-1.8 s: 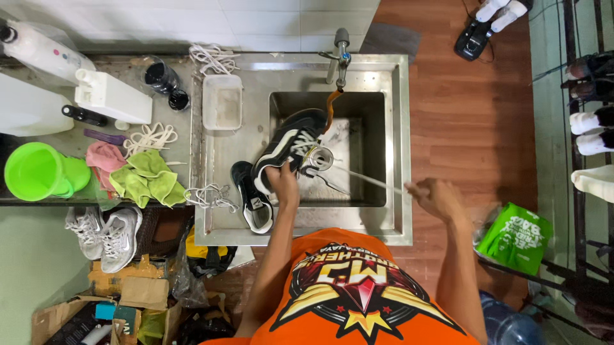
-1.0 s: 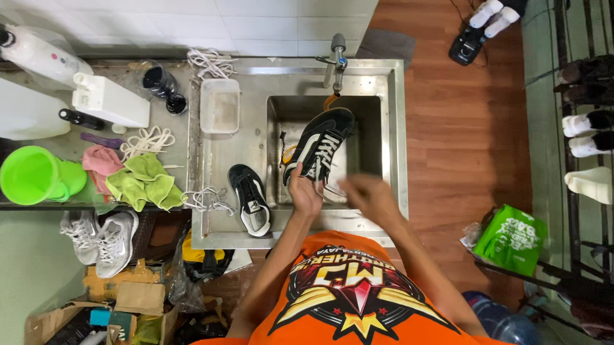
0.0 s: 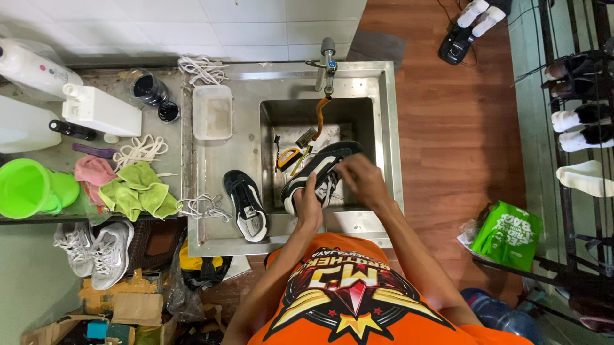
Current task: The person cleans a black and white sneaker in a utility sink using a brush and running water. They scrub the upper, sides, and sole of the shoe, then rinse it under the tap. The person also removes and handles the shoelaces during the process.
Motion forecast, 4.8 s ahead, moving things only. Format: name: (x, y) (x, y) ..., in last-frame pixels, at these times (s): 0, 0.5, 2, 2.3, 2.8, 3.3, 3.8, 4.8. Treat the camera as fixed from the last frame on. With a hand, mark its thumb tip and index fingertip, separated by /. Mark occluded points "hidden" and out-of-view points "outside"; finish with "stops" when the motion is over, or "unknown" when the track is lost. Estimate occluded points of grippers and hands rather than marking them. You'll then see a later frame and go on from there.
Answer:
black and white sneaker: (321, 171) (322, 172) (325, 169) (324, 173) (328, 167) (327, 160) (329, 156) (324, 159)
white shoelace: (330, 182) (332, 183) (336, 179) (340, 178) (341, 164) (340, 162) stops
left hand: (314, 177)/(315, 184) (316, 174)/(306, 184) (323, 169)/(312, 176) (338, 170)/(332, 176) (323, 167)/(304, 174) (328, 180)/(330, 177) (322, 165)/(325, 169) (311, 168)/(304, 172)
right hand: (338, 168)/(338, 169) (336, 172)/(337, 172) (340, 171)/(337, 165) (346, 164)/(345, 163) (373, 146)/(379, 140) (341, 168)/(341, 169) (340, 176)/(341, 168) (348, 173)/(347, 180)

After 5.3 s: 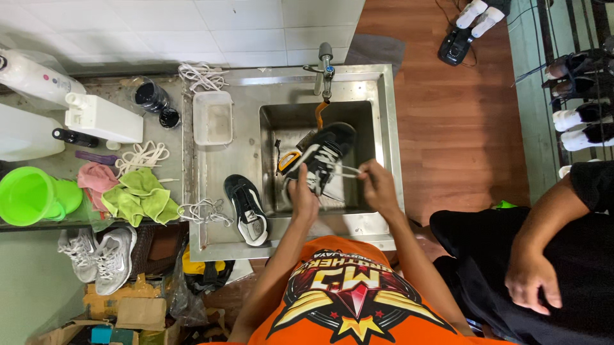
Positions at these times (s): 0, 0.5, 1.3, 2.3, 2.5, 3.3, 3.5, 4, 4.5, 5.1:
black and white sneaker: (319, 158) (326, 165) (319, 160) (286, 153) (298, 154) (324, 166) (317, 168) (314, 172) (319, 179) (317, 178)
white shoelace: (332, 166) (335, 168) (328, 165) (319, 164) (306, 155) (340, 166) (332, 167) (333, 167) (344, 171) (347, 168)
left hand: (306, 157)/(303, 168) (315, 174)/(313, 184) (306, 171)/(309, 180) (276, 159)/(270, 162) (284, 160)/(281, 159) (331, 168)/(319, 167) (324, 167)/(307, 172) (322, 167)/(305, 175) (320, 181)/(306, 192) (322, 173)/(306, 180)
right hand: (360, 171)/(358, 173) (338, 176)/(341, 176) (347, 174)/(351, 176) (389, 172)/(388, 177) (359, 202)/(360, 207) (354, 161)/(355, 162) (342, 168)/(336, 159) (349, 163)/(335, 148) (371, 145)/(371, 133) (379, 135)/(379, 135)

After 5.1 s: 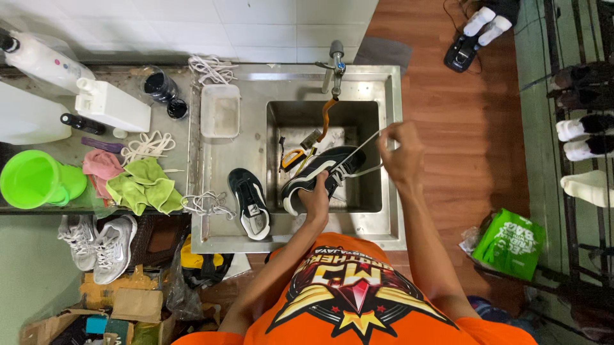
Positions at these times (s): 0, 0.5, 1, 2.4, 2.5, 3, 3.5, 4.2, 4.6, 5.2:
black and white sneaker: (322, 173) (322, 173) (319, 171) (327, 157) (323, 156) (326, 164) (331, 158) (338, 163) (339, 164) (326, 164)
white shoelace: (353, 165) (372, 158) (343, 173) (337, 153) (335, 152) (349, 155) (352, 151) (358, 157) (366, 162) (357, 168)
left hand: (328, 168)/(311, 176) (332, 168)/(319, 173) (334, 166)/(325, 165) (326, 174)/(319, 174) (323, 169)/(316, 173) (335, 174)/(328, 163) (338, 164)/(331, 158) (342, 170)/(338, 163) (341, 176)/(336, 169) (318, 166)/(319, 186)
right hand: (386, 133)/(386, 133) (450, 122)/(454, 121) (342, 166)/(341, 164) (333, 194)/(331, 199) (334, 186)/(329, 188) (347, 168)/(348, 167) (353, 164)/(353, 164) (357, 171)/(357, 170) (377, 173)/(368, 183) (382, 189)/(384, 191)

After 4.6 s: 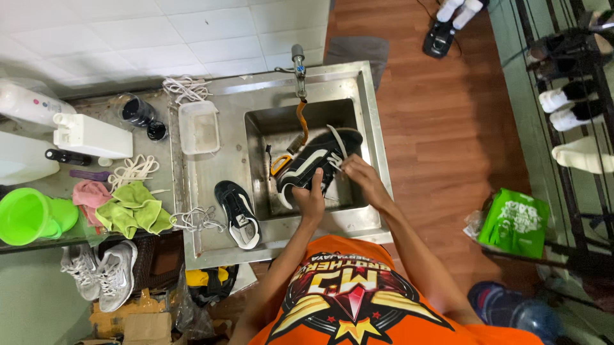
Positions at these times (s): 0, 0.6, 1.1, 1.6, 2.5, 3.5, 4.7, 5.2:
black and white sneaker: (317, 164) (304, 165) (297, 165) (288, 150) (303, 155) (294, 161) (314, 162) (321, 166)
white shoelace: (336, 158) (328, 165) (325, 173) (324, 168) (325, 157) (306, 157) (322, 152) (336, 154)
left hand: (319, 175)/(315, 169) (297, 168)/(299, 187) (290, 170)/(287, 169) (278, 147)/(283, 157) (299, 159)/(296, 157) (291, 172)/(285, 171) (313, 182)/(317, 161) (314, 168)/(329, 160)
right hand: (347, 167)/(342, 177) (354, 182)/(357, 183) (360, 199)/(367, 204) (394, 211)/(362, 197) (361, 187)/(358, 170) (353, 206)/(340, 195) (326, 158)/(323, 156) (346, 150)/(346, 150)

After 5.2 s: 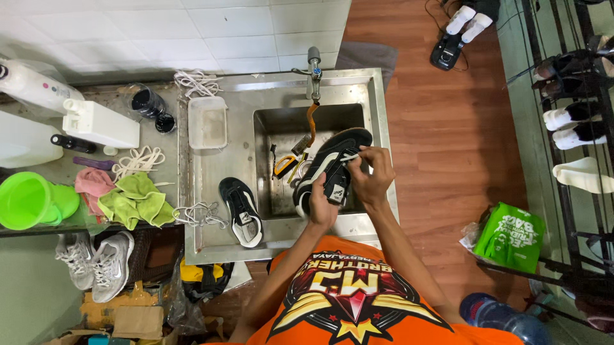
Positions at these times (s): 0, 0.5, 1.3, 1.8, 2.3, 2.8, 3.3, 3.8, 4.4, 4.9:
black and white sneaker: (330, 169) (318, 180) (313, 181) (310, 183) (312, 183) (318, 188) (320, 193) (320, 178) stops
white shoelace: (349, 158) (336, 169) (332, 167) (325, 169) (353, 166) (357, 166) (369, 163) (337, 168) (335, 162) (335, 168)
left hand: (324, 170)/(338, 163) (314, 182)/(318, 178) (316, 183)/(313, 181) (314, 185)/(308, 183) (302, 187)/(309, 182) (311, 184)/(323, 180) (342, 183)/(343, 202) (312, 176)/(323, 169) (313, 183)/(321, 167) (311, 194)/(318, 186)
right hand: (359, 155)/(360, 155) (336, 165)/(336, 167) (336, 169)/(335, 162) (331, 170)/(322, 163) (389, 141)/(393, 126) (399, 131)/(400, 135) (395, 133)/(397, 132) (348, 167)/(349, 163) (344, 170)/(344, 169) (348, 176)/(350, 178)

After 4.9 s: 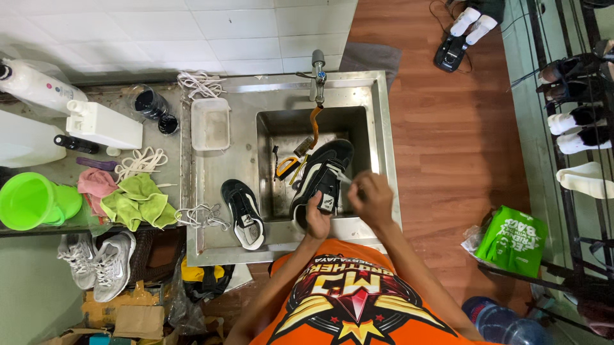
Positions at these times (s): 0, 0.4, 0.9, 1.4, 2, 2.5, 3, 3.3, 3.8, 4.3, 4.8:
black and white sneaker: (321, 179) (311, 176) (320, 187) (328, 176) (313, 169) (305, 174) (314, 179) (317, 189) (316, 200) (314, 194) (294, 182)
white shoelace: (339, 173) (325, 178) (340, 178) (351, 175) (342, 173) (344, 174) (339, 176) (340, 185) (349, 191) (343, 186) (332, 182)
left hand: (314, 198)/(321, 190) (304, 185)/(313, 176) (336, 197)/(331, 182) (328, 185)/(325, 170) (300, 166)/(308, 159) (293, 168)/(300, 158) (302, 176)/(316, 170) (303, 179)/(324, 178) (306, 183)/(325, 186) (299, 180)/(323, 183) (268, 180)/(290, 171)
right hand: (352, 181)/(354, 183) (335, 212)/(340, 228) (340, 181)/(342, 179) (368, 180)/(365, 192) (378, 181)/(361, 183) (381, 167)/(384, 164) (351, 190)/(348, 182) (345, 189)/(347, 188) (364, 183)/(358, 178) (365, 187)/(367, 182) (389, 214)/(382, 210)

